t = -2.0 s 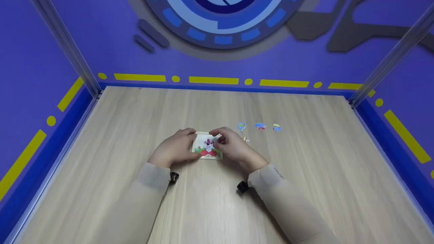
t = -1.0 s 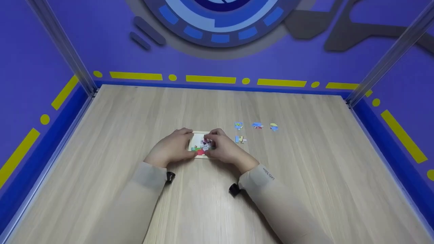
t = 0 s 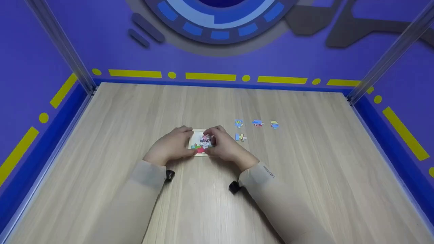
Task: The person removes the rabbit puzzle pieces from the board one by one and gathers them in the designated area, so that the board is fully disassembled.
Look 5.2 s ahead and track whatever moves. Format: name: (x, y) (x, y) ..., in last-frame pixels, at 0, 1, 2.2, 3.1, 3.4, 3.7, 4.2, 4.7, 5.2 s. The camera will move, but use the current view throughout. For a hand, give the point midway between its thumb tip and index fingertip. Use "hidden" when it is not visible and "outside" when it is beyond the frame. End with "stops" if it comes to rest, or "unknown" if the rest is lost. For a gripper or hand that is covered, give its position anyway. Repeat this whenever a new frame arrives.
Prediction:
rabbit face puzzle piece: (205, 140) (205, 140) (215, 140) (249, 132) (256, 134) (259, 136) stops
right hand: (207, 145) (208, 142) (219, 140) (252, 133) (259, 134) (262, 137) (264, 139) (264, 139) (261, 132)

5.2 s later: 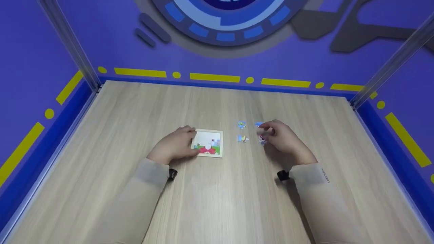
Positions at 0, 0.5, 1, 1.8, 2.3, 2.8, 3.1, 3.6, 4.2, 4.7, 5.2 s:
pale blue and white puzzle piece: (216, 142) (216, 142) (216, 142) (216, 142) (215, 142) (216, 143) (214, 143) (214, 142) (218, 134) (243, 131) (264, 132)
right hand: (264, 134) (247, 129) (223, 130) (217, 144) (215, 146) (216, 146) (216, 146) (217, 145) (220, 136) (245, 134) (265, 135)

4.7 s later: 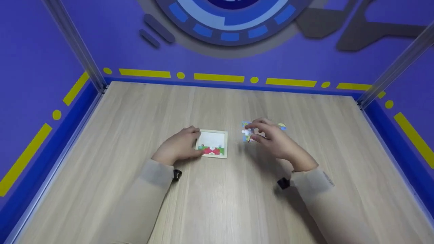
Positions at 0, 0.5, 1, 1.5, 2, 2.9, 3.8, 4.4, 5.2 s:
pale blue and white puzzle piece: (248, 132) (269, 133) (280, 136) (284, 140) (284, 142) hidden (285, 142) stops
right hand: (250, 135) (270, 135) (283, 138) (286, 142) (286, 143) (274, 138) (227, 124) (213, 135) (208, 150)

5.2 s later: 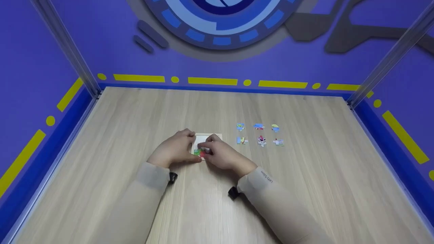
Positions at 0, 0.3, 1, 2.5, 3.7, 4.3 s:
green corner puzzle piece: (197, 152) (197, 152) (197, 152) (201, 152) (236, 152) (242, 156)
right hand: (203, 153) (204, 154) (203, 153) (205, 154) (241, 154) (246, 157)

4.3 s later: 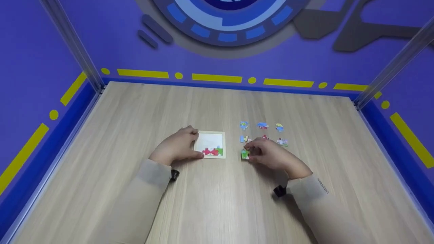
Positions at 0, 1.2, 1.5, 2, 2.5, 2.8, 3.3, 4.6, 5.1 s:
right hand: (249, 156) (243, 157) (230, 155) (210, 146) (212, 146) (214, 148) (212, 153) stops

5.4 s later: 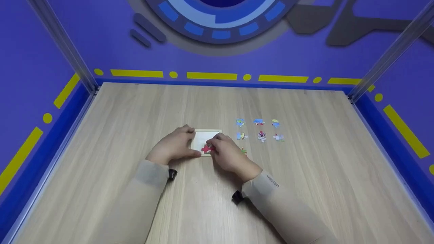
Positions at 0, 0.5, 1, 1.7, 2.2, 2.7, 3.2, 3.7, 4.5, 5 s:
red puzzle piece: (207, 148) (212, 147) (227, 145) (251, 150) (261, 154) (263, 154) (263, 154) hidden hidden (264, 154)
right hand: (212, 150) (217, 147) (231, 146) (255, 151) (264, 156) (266, 155) (266, 156) (257, 151) (225, 137) (213, 147)

